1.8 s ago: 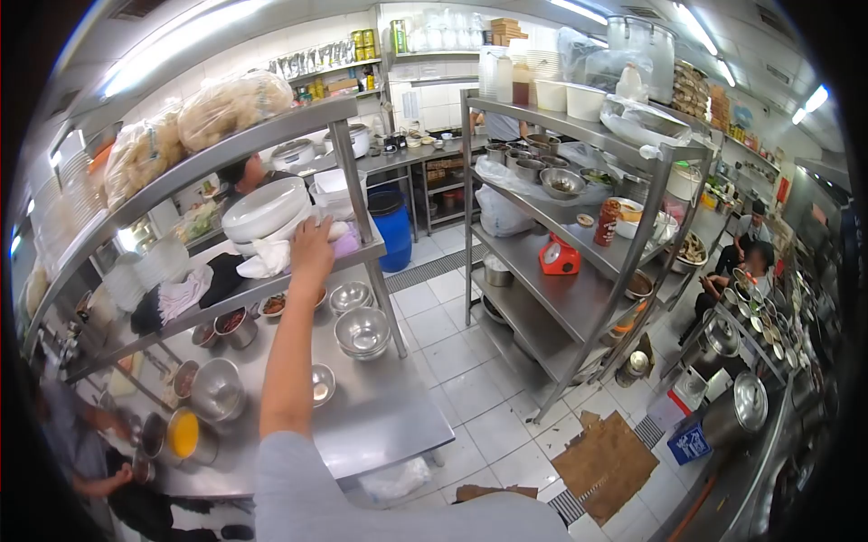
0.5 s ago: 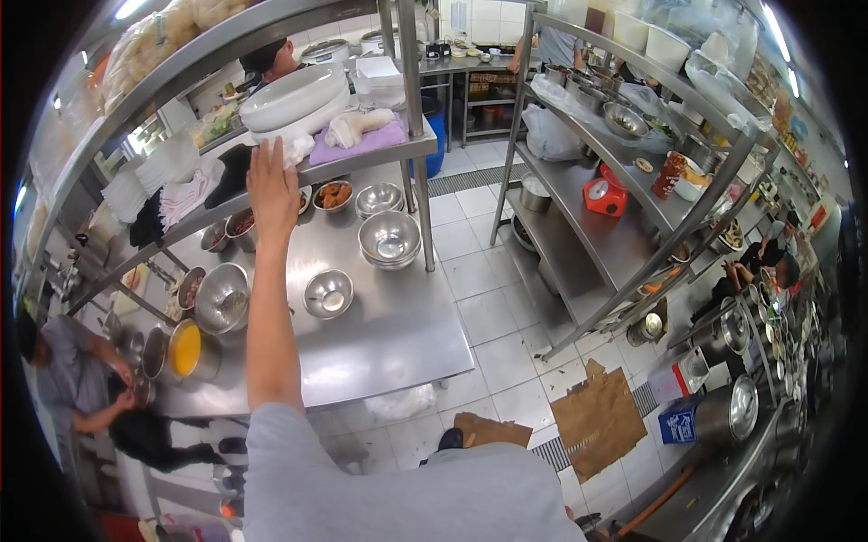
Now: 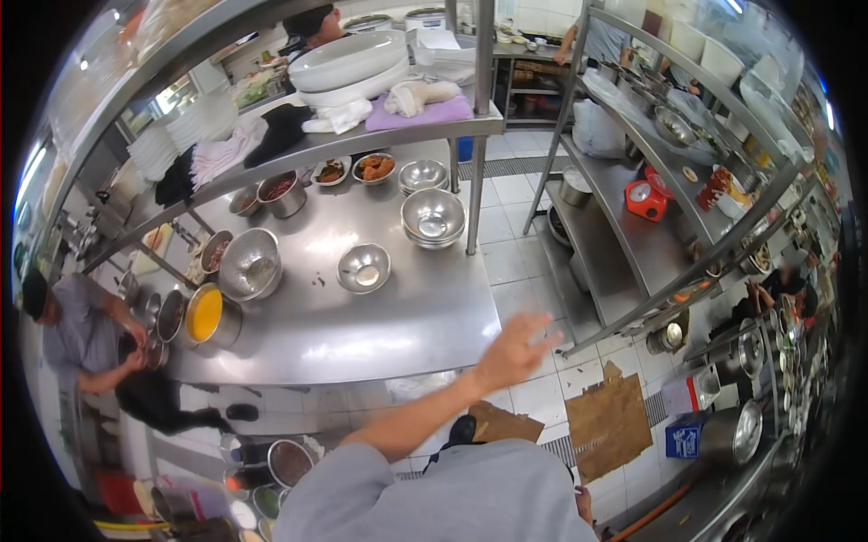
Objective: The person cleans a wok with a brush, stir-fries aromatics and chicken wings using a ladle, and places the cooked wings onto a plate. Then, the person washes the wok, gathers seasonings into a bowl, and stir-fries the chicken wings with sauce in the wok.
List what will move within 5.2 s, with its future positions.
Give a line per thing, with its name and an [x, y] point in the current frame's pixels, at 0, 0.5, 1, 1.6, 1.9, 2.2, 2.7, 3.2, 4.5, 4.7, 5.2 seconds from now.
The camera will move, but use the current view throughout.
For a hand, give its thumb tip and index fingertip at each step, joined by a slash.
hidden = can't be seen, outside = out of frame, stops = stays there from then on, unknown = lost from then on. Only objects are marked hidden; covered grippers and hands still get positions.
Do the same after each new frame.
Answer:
left hand: [542, 345]/[557, 330] [562, 438]/[558, 434] [535, 467]/[538, 454] [496, 440]/[494, 432] [387, 378]/[376, 363] [331, 344]/[317, 331] stops
right hand: [570, 490]/[576, 481] [579, 475]/[582, 465] [568, 460]/[567, 460] [574, 418]/[573, 419] [533, 351]/[548, 335] [481, 312]/[497, 301] stops

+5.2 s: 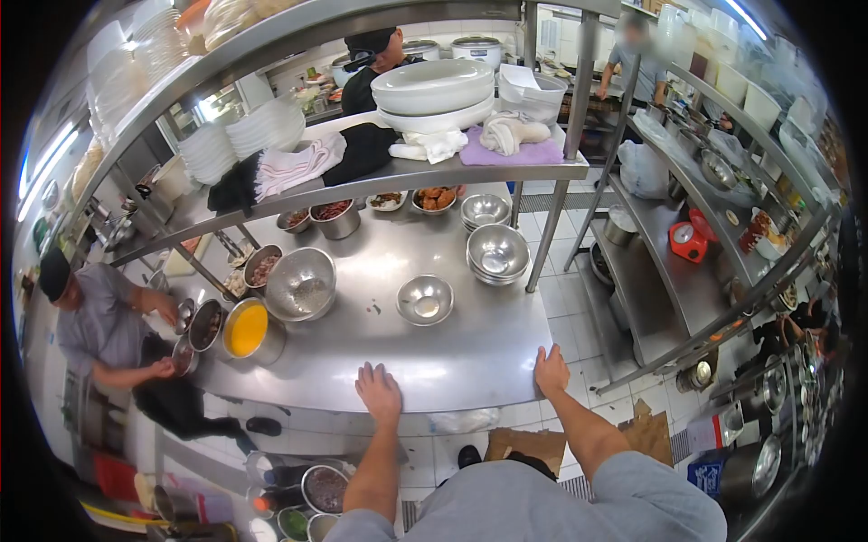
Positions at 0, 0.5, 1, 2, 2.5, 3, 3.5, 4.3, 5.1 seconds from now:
steel bowl for chicken wings: [434, 199] [434, 199] [434, 199] [434, 199] [377, 305] [404, 325] stops
left hand: [389, 374]/[380, 363] [388, 374]/[380, 364] [387, 374]/[378, 364] [390, 373]/[380, 362] [444, 529]/[433, 525] outside outside unknown
right hand: [542, 347]/[555, 345] [542, 347]/[554, 348] [540, 347]/[551, 348] [393, 324]/[393, 327] [388, 325]/[385, 322] [381, 471]/[377, 470] outside unknown

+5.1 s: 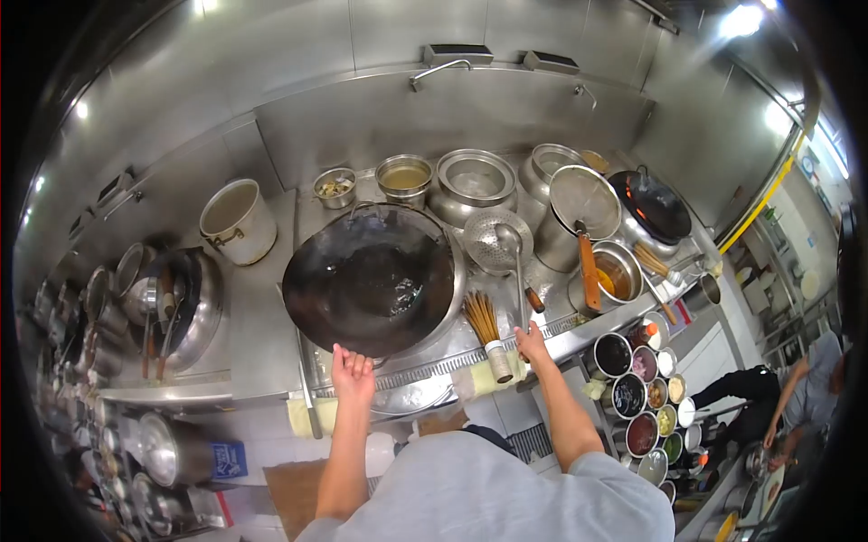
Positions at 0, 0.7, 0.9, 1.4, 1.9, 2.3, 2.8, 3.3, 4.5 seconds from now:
black wok: [369, 280] [397, 236] [408, 233] [431, 249] [395, 255] [369, 320] [381, 329] [391, 315] [391, 337]
long steel ladle with wooden grip: [519, 282] [533, 288] [529, 290] [481, 290] [495, 276] [518, 297] [527, 319] stops
steel bowl for chicken wings: outside outside outside outside outside outside outside outside [532, 492]
left hand: [333, 341]/[344, 353] [394, 219]/[399, 237] [413, 212]/[414, 232] [455, 277]/[446, 297] [391, 266]/[390, 285] [348, 381]/[361, 393] [387, 420]/[394, 432] [403, 437]/[407, 444] [428, 466]/[424, 465]
right hand: [515, 325]/[522, 323] [536, 346]/[542, 335] [531, 350]/[540, 336] [505, 363]/[510, 341] [507, 345]/[506, 328] [527, 349]/[537, 326] [617, 485]/[638, 478] outside [557, 512]/[557, 510]

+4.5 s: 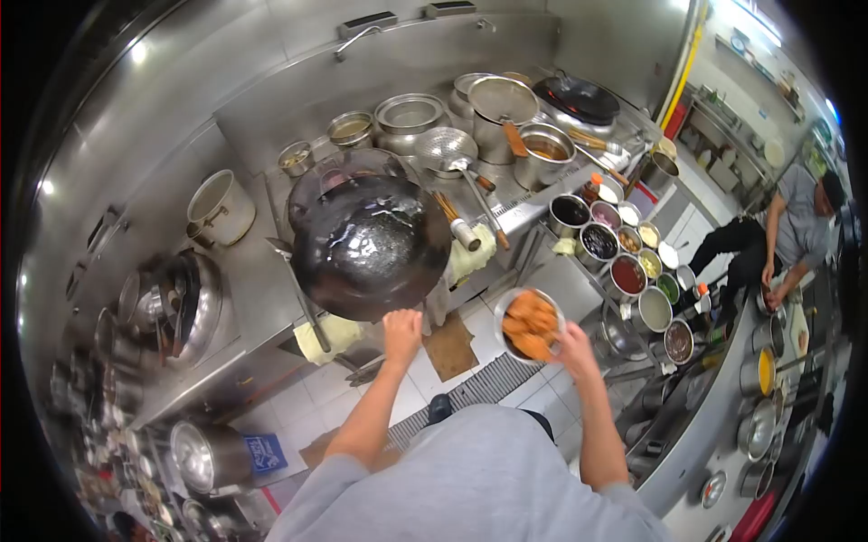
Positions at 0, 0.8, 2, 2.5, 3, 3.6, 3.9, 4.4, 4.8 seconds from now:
black wok: [370, 248] [365, 251] [330, 224] stops
steel bowl for chicken wings: [529, 325] [512, 225] outside stops
small steel seasoning bowl: [713, 488] [713, 488] [713, 488] [713, 467] [715, 442] [726, 389] [723, 347] [696, 322] [693, 314]
left hand: [419, 312]/[415, 314] [429, 312]/[429, 300] [653, 407]/[655, 408] [646, 281]/[648, 279] [640, 248]/[640, 249] [630, 215]/[630, 220] [641, 225]/[637, 227] [633, 225]/[631, 226] [631, 225]/[630, 231]
right hand: [558, 332]/[557, 331] [535, 242]/[539, 239] [707, 530]/[702, 529] [705, 477]/[704, 479] [703, 453]/[702, 456] [719, 403]/[721, 403] [721, 361]/[724, 360] [698, 337]/[700, 335] [694, 329]/[696, 327]

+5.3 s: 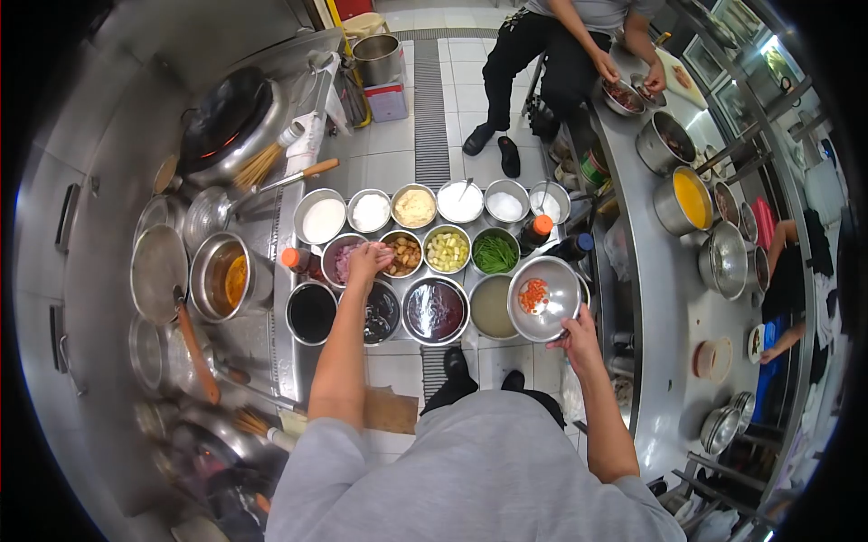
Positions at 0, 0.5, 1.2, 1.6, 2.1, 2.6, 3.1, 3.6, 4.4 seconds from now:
small steel seasoning bowl: [544, 298] [505, 274] [486, 268] [488, 269] [490, 271] [490, 273] [490, 272] [452, 257] [434, 395]
small metal spoon: [393, 253] [395, 230] [397, 249] [397, 257] [390, 251] [394, 257] [387, 248] [395, 233] hidden
left hand: [377, 239]/[383, 242] [367, 218]/[377, 219] [387, 242]/[390, 242] [381, 242]/[387, 244] [378, 237]/[384, 240] [383, 240]/[390, 243] [371, 235]/[377, 237] [375, 226]/[384, 224] [408, 475]/[405, 473]
right hand: [564, 315]/[563, 299] [529, 290]/[531, 268] [511, 281]/[510, 262] [513, 284]/[512, 267] [514, 286]/[512, 271] [515, 287]/[513, 273] [514, 287]/[512, 272] [477, 268]/[478, 253] [458, 405]/[444, 388]

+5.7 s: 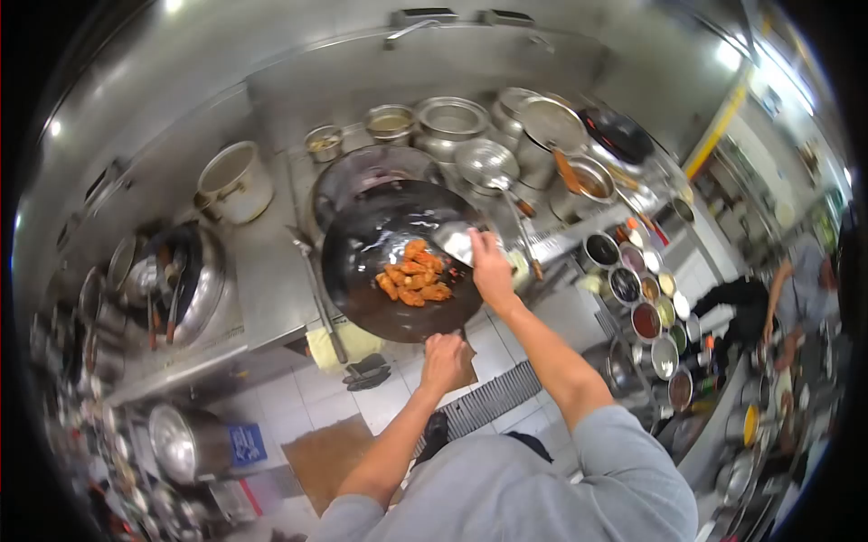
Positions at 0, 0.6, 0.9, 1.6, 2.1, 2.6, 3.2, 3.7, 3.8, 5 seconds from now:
black wok: [404, 260] hidden hidden hidden [552, 305] [423, 259] [394, 186] stops
long steel ladle with wooden grip: [517, 224] [517, 224] [517, 224] [517, 224] [517, 224] [517, 224] [517, 224] [517, 224] [517, 224] [433, 189]
small steel seasoning bowl: [458, 244] [675, 412] outside outside hidden hidden hidden hidden hidden hidden
plastic tub of red sauce: [688, 526] [688, 526] [688, 526] [691, 525] [667, 426] [565, 324] [525, 258] [490, 234] [489, 231] [369, 139]
left hand: [466, 344]/[460, 346] [579, 397]/[583, 390] [629, 453]/[632, 451] [632, 456]/[635, 455] [643, 431]/[645, 416] [477, 333]/[465, 336] [427, 226]/[418, 235] [474, 224]/[468, 226] [472, 219]/[466, 220] [359, 127]/[357, 121]
right hand: [481, 255]/[476, 231] [681, 431]/[680, 421] outside [690, 538]/[686, 539] [683, 440]/[681, 442] [597, 332]/[599, 337] [552, 254]/[556, 258] [516, 224]/[519, 225] [521, 220]/[521, 223] [473, 201]/[463, 203]

